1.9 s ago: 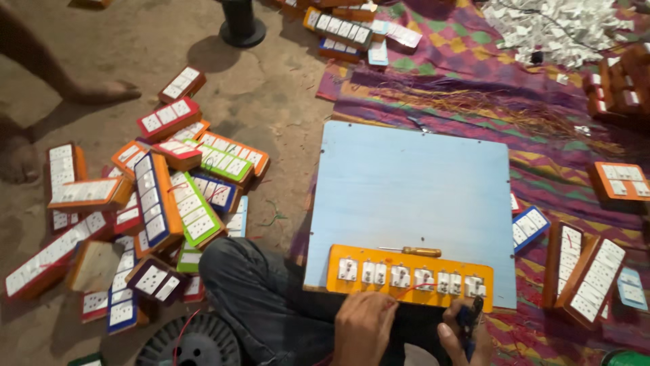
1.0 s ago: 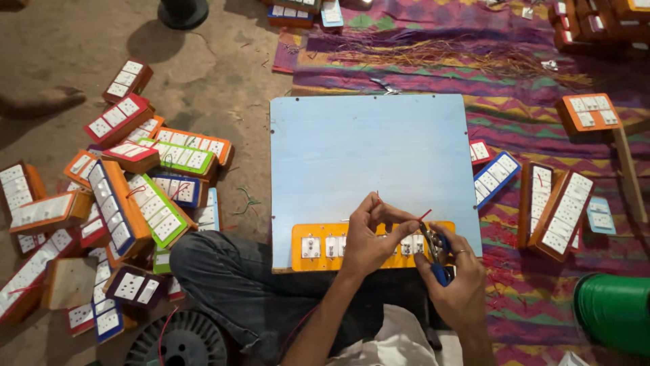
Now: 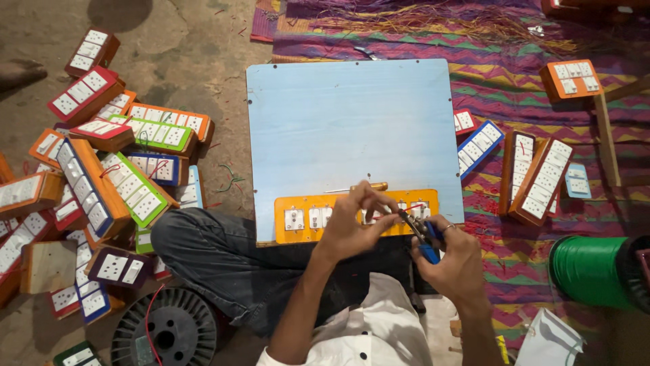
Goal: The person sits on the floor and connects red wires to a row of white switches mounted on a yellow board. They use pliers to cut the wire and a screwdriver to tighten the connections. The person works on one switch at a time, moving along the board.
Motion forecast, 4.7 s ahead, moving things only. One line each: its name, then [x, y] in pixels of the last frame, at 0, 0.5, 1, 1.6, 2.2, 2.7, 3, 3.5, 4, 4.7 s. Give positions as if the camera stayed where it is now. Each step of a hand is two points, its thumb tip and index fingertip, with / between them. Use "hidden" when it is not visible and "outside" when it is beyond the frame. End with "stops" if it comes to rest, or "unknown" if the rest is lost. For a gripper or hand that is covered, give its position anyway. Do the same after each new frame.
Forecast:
blue-handled wire cutter pliers: [422, 235] [419, 238] [426, 236] [414, 171] [376, 169] stops
long red wire: [290, 294] [293, 286] [293, 290] [294, 292] [293, 292] [294, 291] [292, 294] [287, 296] [280, 307] [283, 307]
short red wire piece: [410, 208] [410, 211] [427, 209] [426, 210] hidden hidden hidden [403, 221] [397, 224] [402, 215]
left hand: [399, 221]/[375, 211] [407, 224]/[377, 229] [422, 217]/[380, 228] [391, 207]/[373, 213] [401, 215]/[379, 223] [401, 215]/[379, 221] [404, 218]/[381, 225] [415, 236]/[385, 229] [412, 233]/[380, 231] [403, 220]/[385, 227]
right hand: [413, 239]/[423, 226] [411, 254]/[403, 241] [423, 258]/[414, 244] [406, 203]/[418, 164] [437, 201]/[450, 214] [445, 195]/[434, 191] [441, 181]/[458, 202] [416, 205]/[420, 202] [471, 186]/[474, 184] [471, 202]/[478, 205]

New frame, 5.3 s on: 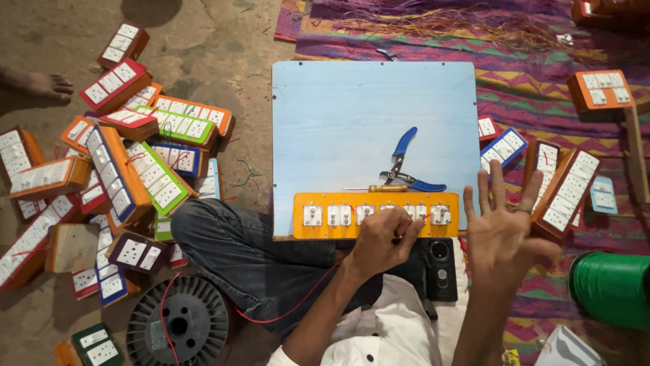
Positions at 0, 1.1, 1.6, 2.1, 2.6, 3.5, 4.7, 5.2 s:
yellow-handled screwdriver: [378, 188] [378, 188] [378, 188] [368, 191] [442, 217] [402, 231] stops
long red wire: [302, 298] [300, 300] [285, 306] [253, 320] stops
short red wire piece: [420, 218] [425, 236] [399, 218] [390, 218] [379, 218] [363, 220] [361, 220] [357, 222]
left hand: [422, 224]/[403, 231] [413, 234]/[423, 232] [388, 226]/[383, 221] [317, 220]/[297, 228] [383, 246]/[357, 230] [346, 222]/[335, 214] [347, 223]/[335, 215] [344, 216]/[325, 214]
right hand: [556, 253]/[536, 174] [458, 251]/[450, 254] [464, 201]/[451, 212] [374, 188]/[370, 185] [424, 220]/[424, 205] [376, 221]/[380, 215] stops

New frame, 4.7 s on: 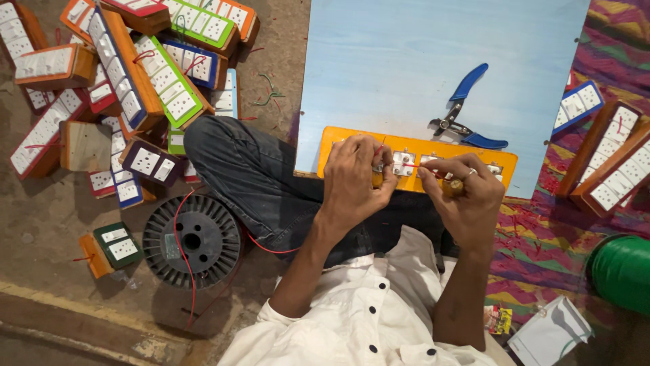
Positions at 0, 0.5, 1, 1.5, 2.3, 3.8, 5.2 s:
yellow-handled screwdriver: [453, 184] [453, 187] [448, 187] [442, 183] [440, 181] [388, 172] [376, 184]
left hand: [390, 167]/[379, 156] [388, 158]/[368, 153] [390, 162]/[370, 167] [372, 167]/[369, 153] [376, 163]/[368, 157] [374, 167]/[357, 158] [375, 170]/[358, 149]
right hand: [423, 171]/[430, 160] [423, 173]/[429, 166] [419, 171]/[426, 164] [411, 167]/[420, 160] [407, 174]/[417, 161] [385, 165]/[391, 159] [371, 179]/[381, 168]

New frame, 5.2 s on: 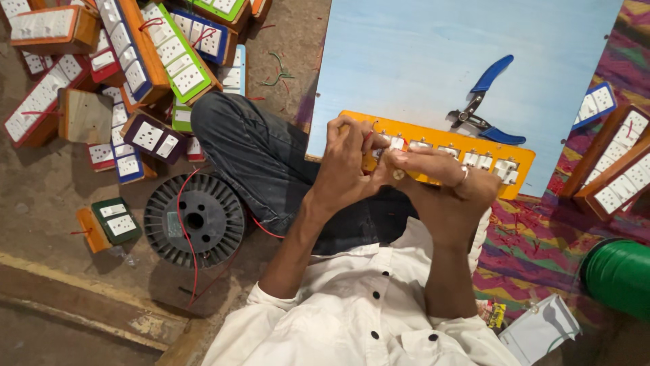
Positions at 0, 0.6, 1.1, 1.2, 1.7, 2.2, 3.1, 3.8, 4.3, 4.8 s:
yellow-handled screwdriver: [396, 171] [436, 157] [426, 167] [428, 166] [429, 169] [511, 190] [546, 202] [533, 199] [542, 199] [530, 195]
long red wire: [273, 235] [273, 235] [273, 235] [273, 235] [273, 235] [273, 235] [316, 225] stops
short red wire piece: hidden [411, 154] [409, 146] [410, 146] [420, 155] [451, 164] stops
left hand: [392, 158]/[376, 135] [401, 156]/[385, 146] [400, 155]/[380, 147] [399, 156]/[385, 148] [399, 156]/[390, 147] [413, 164]/[404, 158] [496, 191]/[491, 176] [495, 209]/[486, 182] [456, 207]/[488, 181] [455, 208]/[484, 180]
right hand: [391, 165]/[404, 155] [421, 157]/[445, 143] [419, 172]/[419, 153] [407, 174]/[428, 155] [401, 172]/[413, 167] [509, 194]/[535, 187] [574, 222]/[577, 199] [552, 219]/[548, 206] [568, 219]/[569, 201] [544, 204]/[547, 203]

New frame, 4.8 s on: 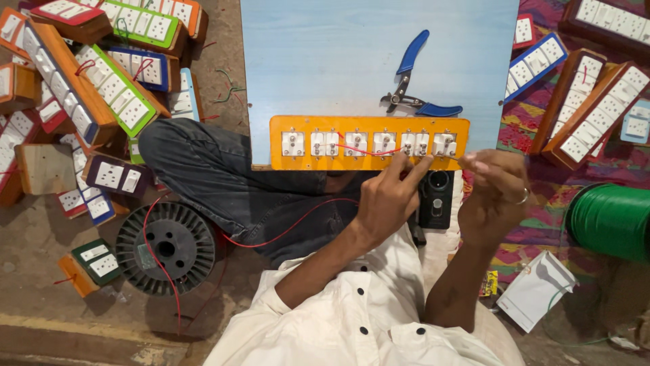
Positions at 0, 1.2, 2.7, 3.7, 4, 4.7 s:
blue-handled wire cutter pliers: [407, 89] [407, 89] [442, 60] [425, 187] [439, 198] [464, 189]
yellow-handled screwdriver: [465, 163] [465, 164] [362, 110] stops
long red wire: [287, 230] [292, 225] [294, 227] [293, 223] [292, 227] [299, 237]
left hand: [411, 187]/[430, 155] [424, 164]/[445, 145] [440, 172]/[444, 155] [418, 168]/[415, 159] [413, 185]/[415, 174] [424, 167]/[404, 174]
right hand: [480, 168]/[483, 167] [465, 163]/[478, 158] [426, 110]/[467, 13] [410, 195]/[414, 183] [421, 200]/[431, 174] [440, 188]/[457, 182]

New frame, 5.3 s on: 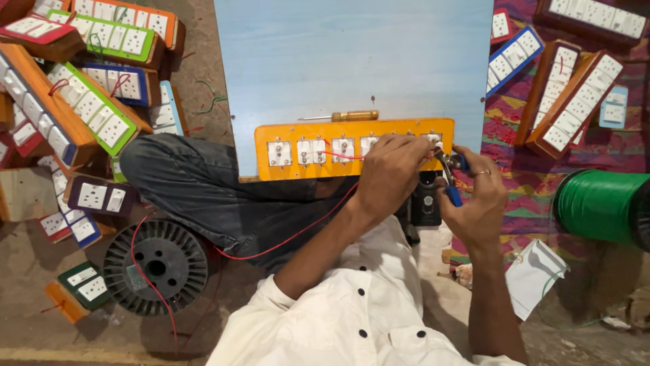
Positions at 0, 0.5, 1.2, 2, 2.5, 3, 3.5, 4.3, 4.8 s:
blue-handled wire cutter pliers: [449, 173] [453, 176] [380, 100] stops
yellow-handled screwdriver: [343, 117] [343, 117] [351, 124] [449, 170] [440, 175] [449, 172] [438, 171] [435, 172] [420, 179]
long red wire: [288, 239] [285, 236] [280, 260] [278, 257] stops
left hand: [426, 156]/[428, 150] [432, 165]/[429, 155] [409, 171]/[400, 160] [398, 166]/[403, 147] [393, 168]/[403, 148] [393, 167]/[403, 148] [408, 161]/[398, 154] [407, 165]/[402, 154] [405, 167]/[401, 155]
right hand: [441, 183]/[457, 150] [443, 191]/[449, 178] [372, 119]/[366, 112] [426, 157]/[429, 147] [415, 162]/[429, 170] [421, 156]/[432, 146] [462, 181]/[476, 174] [439, 174]/[449, 158] [429, 183]/[437, 173]

